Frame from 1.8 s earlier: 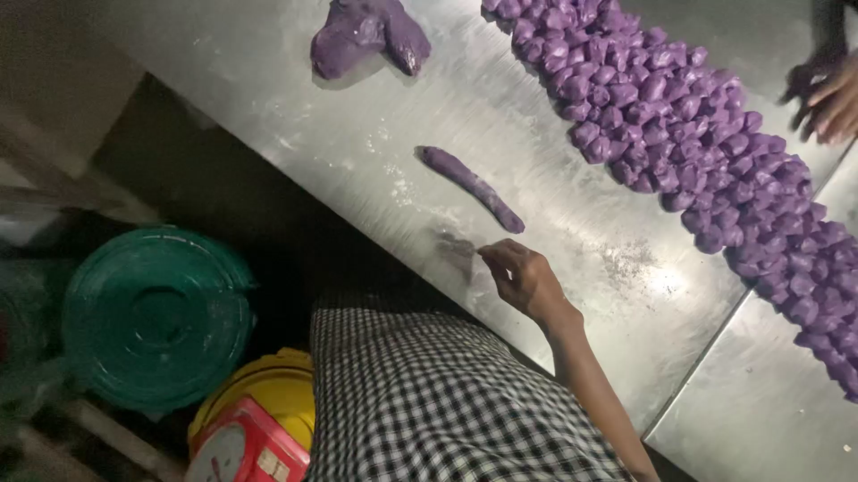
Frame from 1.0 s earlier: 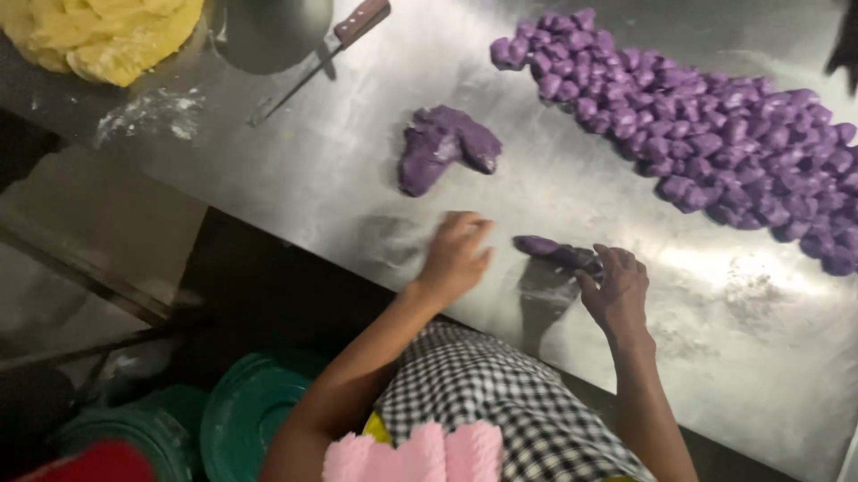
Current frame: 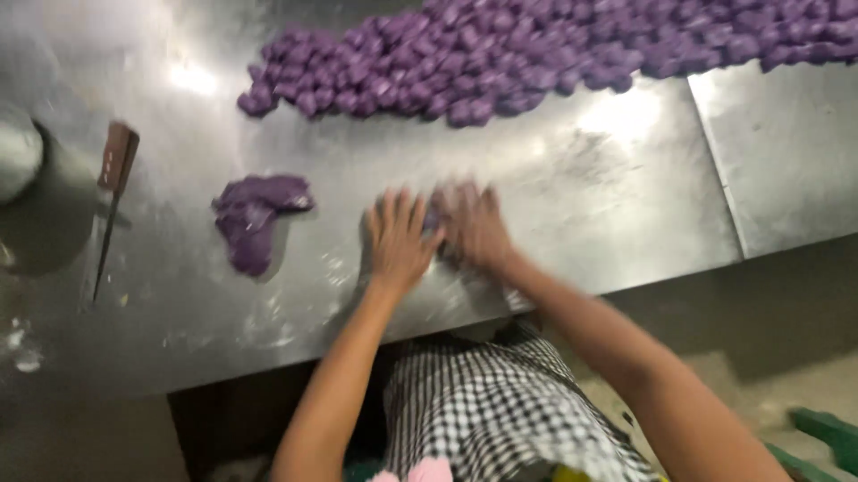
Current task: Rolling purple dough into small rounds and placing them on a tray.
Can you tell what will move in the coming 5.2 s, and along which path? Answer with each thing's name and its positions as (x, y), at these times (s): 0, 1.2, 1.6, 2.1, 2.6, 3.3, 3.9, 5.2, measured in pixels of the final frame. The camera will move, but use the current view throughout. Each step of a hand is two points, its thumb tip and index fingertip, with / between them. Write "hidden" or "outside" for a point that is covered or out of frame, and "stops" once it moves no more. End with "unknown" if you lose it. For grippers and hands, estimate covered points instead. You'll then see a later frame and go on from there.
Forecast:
dark purple dough rope: (434, 214) (629, 193) (629, 193) (629, 193) (553, 212) (543, 212) (545, 196) (545, 196)
small purple dough ball: hidden hidden hidden (625, 89) (526, 291) (556, 211) (671, 185) (713, 210)
left hand: (440, 234)/(420, 198) (605, 120)/(605, 98) (616, 76)/(609, 61) (615, 100)/(603, 96) (531, 300)/(511, 283) (557, 207)/(554, 201) (688, 204)/(673, 174) (701, 218)/(698, 197)
right hand: (445, 229)/(442, 193) (685, 334)/(687, 322) (729, 325)/(727, 312) (714, 238)/(704, 227) (574, 218)/(577, 193) (589, 215)/(587, 211) (693, 203)/(679, 181) (740, 218)/(741, 196)

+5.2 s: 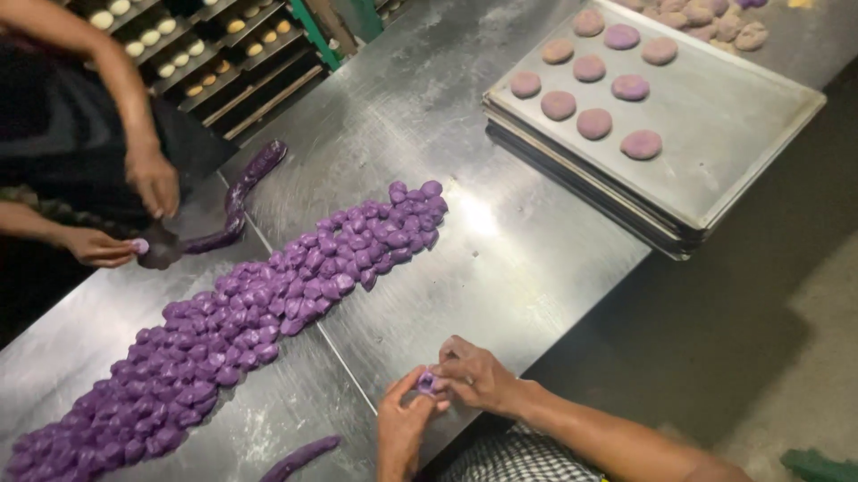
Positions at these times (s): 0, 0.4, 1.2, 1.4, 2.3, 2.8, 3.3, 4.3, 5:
dark purple dough rope: (295, 461) (295, 461) (295, 461) (295, 461) (295, 461) hidden hidden (316, 439) (281, 464)
small purple dough ball: (429, 384) (426, 398) (444, 361) (451, 346) (434, 368) (527, 313) hidden hidden hidden
small purple dough ball: hidden hidden hidden hidden hidden hidden (335, 448) (330, 411) (362, 401)
left hand: (433, 389)/(426, 367) (429, 403)/(420, 381) outside/(365, 479) outside (372, 320)/(368, 306) (377, 242)/(370, 236) (329, 480)/(314, 477) (327, 407)/(325, 405) (367, 431)/(358, 390)
right hand: (447, 386)/(432, 368) (430, 400)/(422, 384) (444, 358)/(449, 355) (441, 338)/(448, 323) (421, 360)/(422, 328) (525, 294)/(520, 297) (434, 276)/(431, 268) (367, 407)/(359, 403) (381, 412)/(378, 387)

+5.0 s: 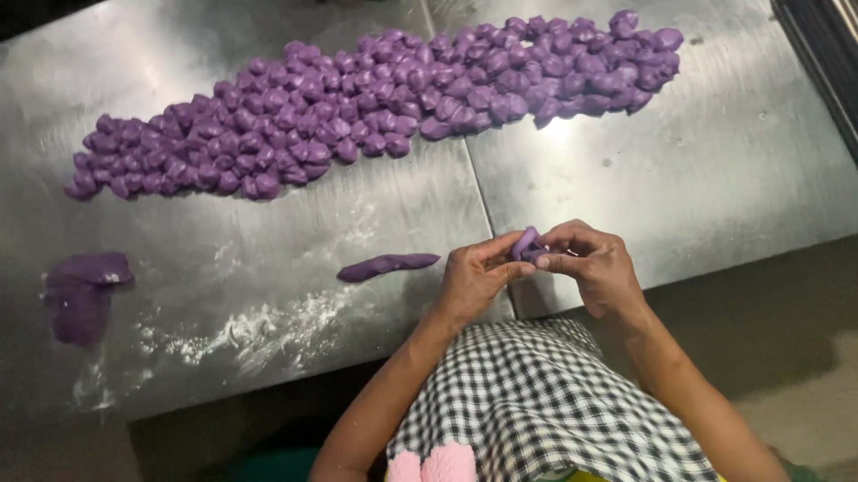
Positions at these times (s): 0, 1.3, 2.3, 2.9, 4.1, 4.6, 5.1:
dark purple dough rope: (387, 264) (387, 264) (387, 264) (387, 264) (387, 264) (385, 253) (367, 257)
small purple dough ball: (527, 245) (565, 217) hidden (561, 241) hidden hidden hidden
small purple dough ball: hidden hidden hidden hidden hidden (349, 272) (377, 257)
left hand: (531, 273)/(526, 234) (555, 222)/(557, 220) (422, 319)/(428, 303) (507, 185)/(507, 173) unknown
right hand: (541, 264)/(544, 241) (574, 221)/(569, 198) (531, 199)/(559, 164) (559, 231)/(567, 204) (641, 185)/(636, 170) (418, 266)/(412, 237) (403, 267)/(390, 254)

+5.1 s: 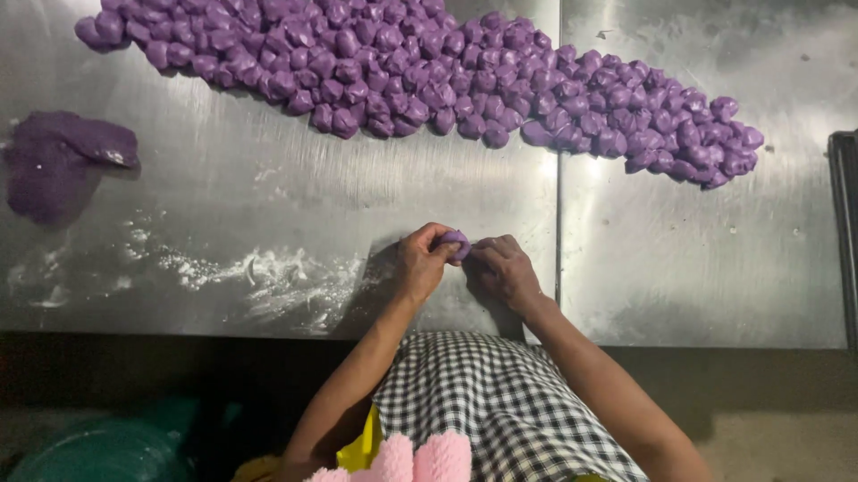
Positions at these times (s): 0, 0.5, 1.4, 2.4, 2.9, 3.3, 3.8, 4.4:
small purple dough ball: (454, 245) (587, 257) (637, 274) (626, 282) (622, 282) (618, 282) (615, 282) outside
left hand: (458, 242)/(458, 237) (587, 289)/(575, 239) (633, 274)/(623, 261) (610, 301)/(615, 260) (506, 307)/(511, 284) (504, 302)/(506, 284) (679, 155)/(693, 145) (650, 214)/(644, 200)
right hand: (481, 265)/(477, 248) (608, 284)/(601, 255) (648, 267)/(637, 256) (627, 285)/(628, 280) (607, 224)/(644, 203) (596, 234)/(640, 209) (627, 291)/(630, 276) outside

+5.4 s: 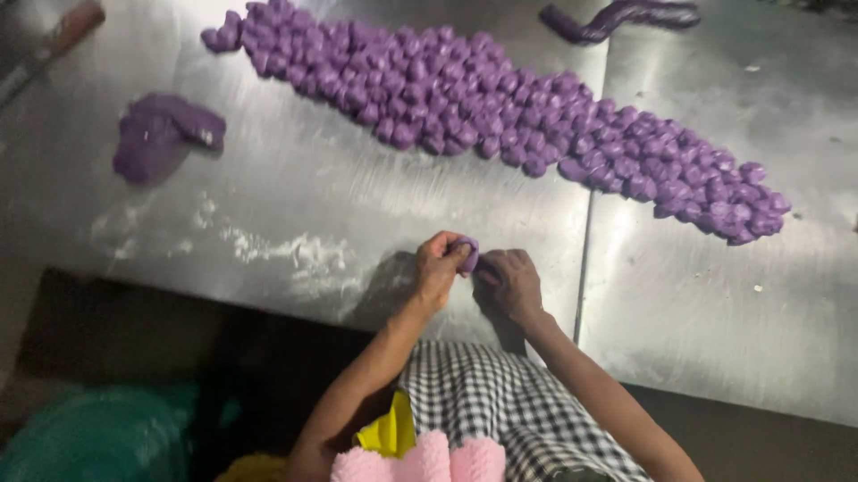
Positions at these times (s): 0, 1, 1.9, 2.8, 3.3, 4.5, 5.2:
dark purple dough rope: (480, 264) (489, 248) stops
small purple dough ball: (464, 253) (695, 310) (654, 299) (650, 307) (658, 333) (624, 342) (738, 384)
left hand: (468, 248)/(469, 245) (692, 337)/(697, 296) (651, 302)/(650, 286) (631, 315)/(643, 293) (586, 311)/(599, 282) (656, 221)/(675, 204) (660, 258)/(656, 242)
right hand: (484, 275)/(485, 258) (699, 322)/(709, 295) (668, 295)/(661, 284) (652, 317)/(656, 301) (662, 334)/(670, 328) (631, 310)/(634, 323) (752, 377)/(739, 364)

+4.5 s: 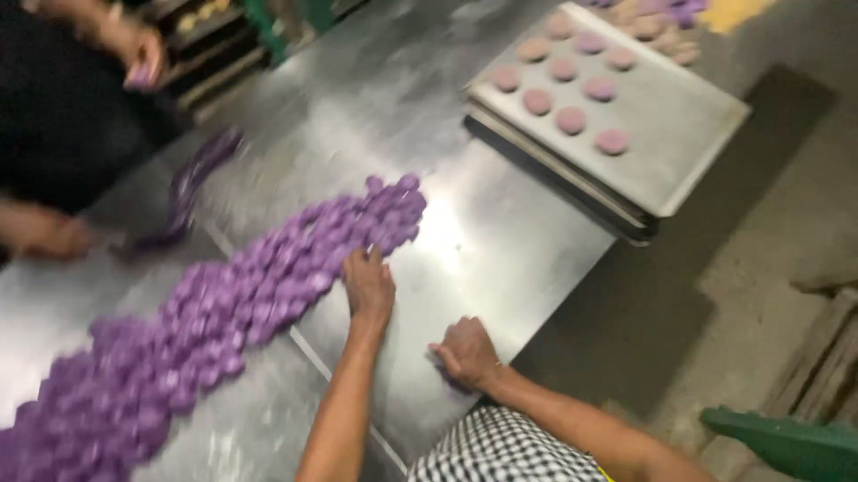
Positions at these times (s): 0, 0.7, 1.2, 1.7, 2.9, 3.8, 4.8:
small purple dough ball: (456, 383) (547, 319) hidden hidden hidden hidden hidden
small purple dough ball: hidden (397, 316) (292, 450) outside (384, 400) (393, 365) hidden
left hand: (386, 269)/(380, 246) (397, 317)/(385, 304) (292, 453)/(282, 449) outside (379, 406)/(370, 392) (387, 386)/(378, 366) outside/(303, 475)
right hand: (434, 356)/(450, 357) (546, 306)/(536, 301) (515, 218)/(512, 221) outside (394, 386)/(384, 374) (402, 367)/(394, 355) (397, 328)/(405, 285)

